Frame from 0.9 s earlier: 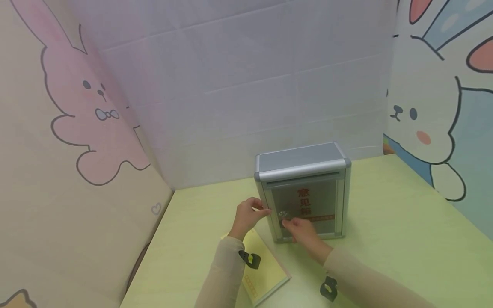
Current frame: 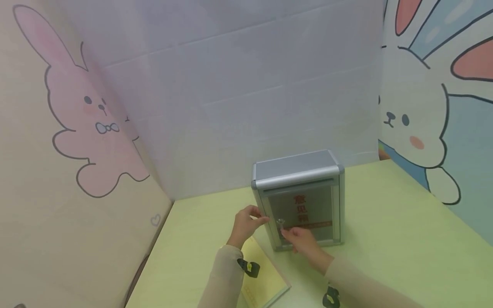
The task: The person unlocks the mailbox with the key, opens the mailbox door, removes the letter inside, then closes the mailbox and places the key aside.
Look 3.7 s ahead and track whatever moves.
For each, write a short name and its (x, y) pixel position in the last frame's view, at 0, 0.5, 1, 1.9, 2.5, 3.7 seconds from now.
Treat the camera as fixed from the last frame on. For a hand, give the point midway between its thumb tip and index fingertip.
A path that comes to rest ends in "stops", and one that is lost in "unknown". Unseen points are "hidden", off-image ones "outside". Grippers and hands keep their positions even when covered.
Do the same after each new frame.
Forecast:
small key with black head: (283, 229) (283, 232) (284, 238) (288, 252) (292, 255) hidden
right hand: (284, 238) (285, 241) (286, 246) (289, 252) (295, 258) unknown

